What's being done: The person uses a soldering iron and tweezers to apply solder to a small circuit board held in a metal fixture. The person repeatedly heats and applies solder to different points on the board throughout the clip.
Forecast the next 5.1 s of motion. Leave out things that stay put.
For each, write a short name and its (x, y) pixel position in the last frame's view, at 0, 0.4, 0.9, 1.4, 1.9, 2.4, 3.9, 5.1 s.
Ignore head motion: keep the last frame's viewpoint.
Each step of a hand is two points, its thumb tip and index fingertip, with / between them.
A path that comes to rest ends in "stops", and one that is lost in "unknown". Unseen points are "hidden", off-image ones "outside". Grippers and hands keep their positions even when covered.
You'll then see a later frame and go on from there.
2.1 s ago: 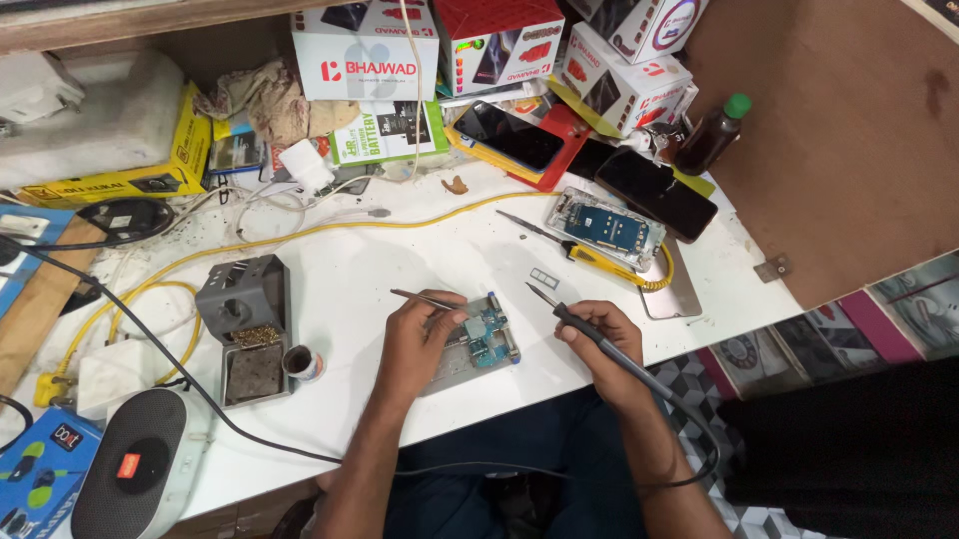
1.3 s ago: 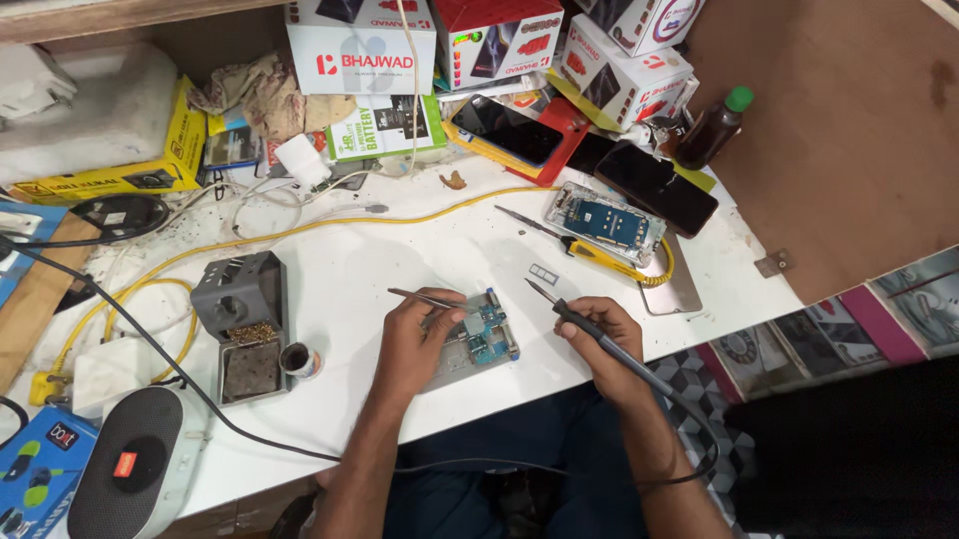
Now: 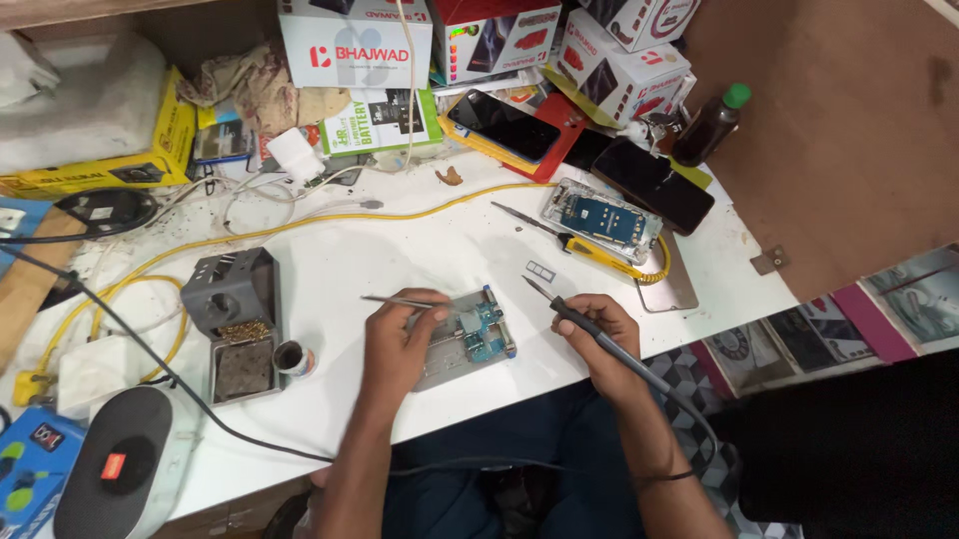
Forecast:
metal tweezers: (405, 302) (377, 312) (399, 286) (425, 277) (445, 263) (445, 268) (429, 297) (437, 280)
left hand: (443, 310)/(446, 302) (419, 309)/(418, 297) (428, 285)/(417, 292) (450, 276)/(434, 297) (463, 275)/(445, 291) (460, 277)/(447, 291) (442, 309)/(442, 295) (449, 299)/(447, 291)

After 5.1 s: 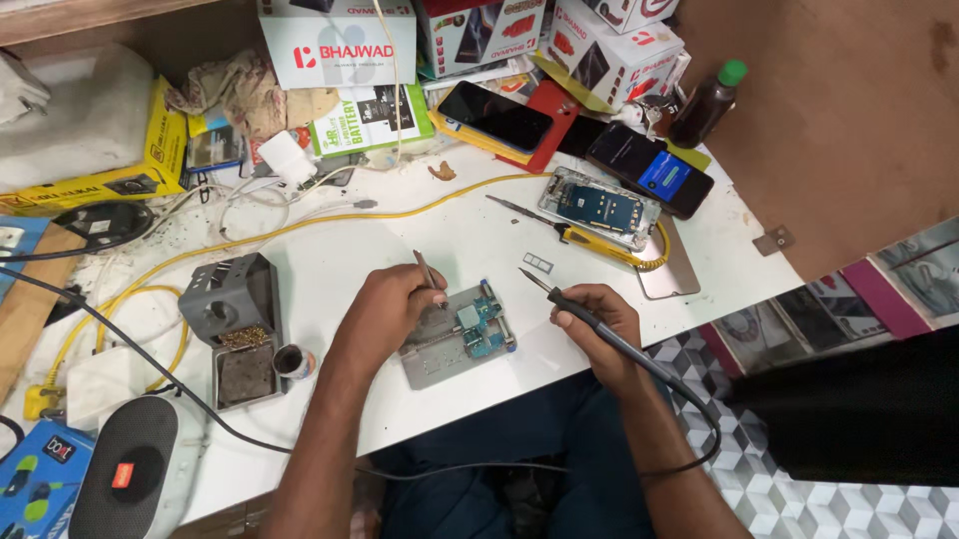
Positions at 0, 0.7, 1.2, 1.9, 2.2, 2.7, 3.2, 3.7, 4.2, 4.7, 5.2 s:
grey soldering iron: (595, 325) (596, 327) (596, 326) (595, 326) (595, 325) (595, 325) (595, 328) (589, 356) (583, 356) (580, 352) (577, 351)
metal tweezers: (429, 277) (444, 292) (443, 295) (425, 297) (410, 305) (418, 309) (413, 315) (389, 351) (399, 367) stops
left hand: (441, 295)/(440, 287) (461, 308)/(459, 305) (462, 311)/(457, 303) (450, 313)/(448, 305) (443, 320)/(444, 311) (450, 323)/(448, 316) (443, 328)/(441, 314) (435, 349)/(431, 343) stops
right hand: (562, 318)/(564, 297) (562, 319)/(563, 298) (561, 318)/(562, 299) (562, 317)/(563, 298) (563, 317)/(563, 297) (562, 317)/(562, 298) (562, 319)/(562, 299) (544, 351)/(538, 343) (536, 353)/(533, 347) (530, 348)/(525, 344) (530, 346)/(523, 343)

